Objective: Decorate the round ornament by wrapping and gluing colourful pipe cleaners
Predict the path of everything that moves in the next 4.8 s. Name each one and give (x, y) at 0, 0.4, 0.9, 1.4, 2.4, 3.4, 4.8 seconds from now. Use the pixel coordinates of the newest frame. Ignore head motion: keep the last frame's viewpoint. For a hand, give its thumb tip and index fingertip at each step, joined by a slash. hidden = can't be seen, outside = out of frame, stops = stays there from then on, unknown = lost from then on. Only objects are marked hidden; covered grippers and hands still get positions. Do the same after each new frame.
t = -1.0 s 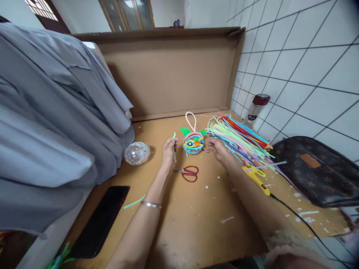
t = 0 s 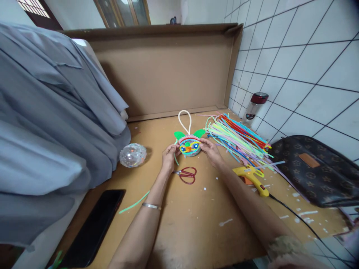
short pale green pipe cleaner: (176, 156) (173, 153) (178, 138) (190, 139) (194, 140) (194, 141) (186, 142)
left hand: (177, 144)/(177, 148) (176, 144)/(176, 146) (178, 138)/(179, 144) (189, 143)/(188, 143) (189, 143)/(192, 144) (189, 142)/(191, 142) (177, 147)/(176, 148)

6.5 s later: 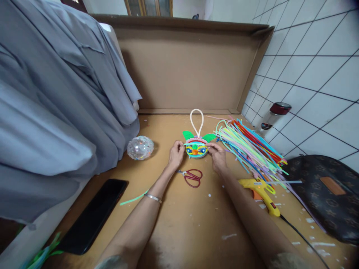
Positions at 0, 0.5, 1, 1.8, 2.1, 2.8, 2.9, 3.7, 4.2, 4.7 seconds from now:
left hand: (183, 145)/(182, 149) (184, 148)/(185, 150) (184, 148)/(184, 151) (187, 145)/(186, 151) (188, 145)/(186, 151) (189, 144)/(186, 151) (189, 144)/(185, 151) (189, 145)/(189, 146) stops

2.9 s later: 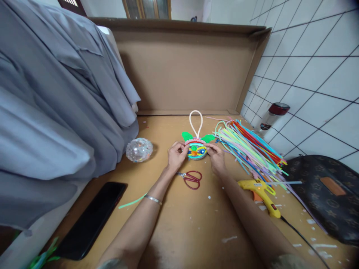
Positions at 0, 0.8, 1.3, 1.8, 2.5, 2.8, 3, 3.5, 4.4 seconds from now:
left hand: (188, 146)/(184, 152) (188, 146)/(188, 148) (188, 147)/(190, 146) (187, 147)/(190, 147) (187, 146)/(190, 145) (187, 146)/(188, 145) (186, 146)/(186, 148) stops

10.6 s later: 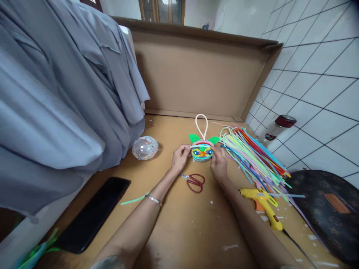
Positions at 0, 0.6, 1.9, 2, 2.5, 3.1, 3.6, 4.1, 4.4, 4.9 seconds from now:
right hand: (214, 155)/(208, 148) (214, 155)/(208, 148) (213, 159)/(205, 148) (212, 158)/(205, 148) (212, 158)/(209, 148) (212, 156)/(215, 148) (214, 157)/(217, 148) (213, 155)/(217, 149) (214, 155)/(217, 149) (209, 158)/(208, 147)

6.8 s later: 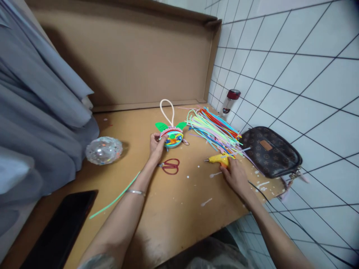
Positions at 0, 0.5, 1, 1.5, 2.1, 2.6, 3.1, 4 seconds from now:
yellow hot glue gun: (220, 159) (221, 154) (215, 150) (221, 152) stops
left hand: (167, 135)/(160, 137) (166, 136)/(160, 137) (167, 136)/(160, 137) (167, 137)/(161, 138) (160, 136)/(159, 141) unknown
right hand: (223, 166)/(226, 160) (226, 163)/(225, 154) (214, 150)/(213, 142) unknown

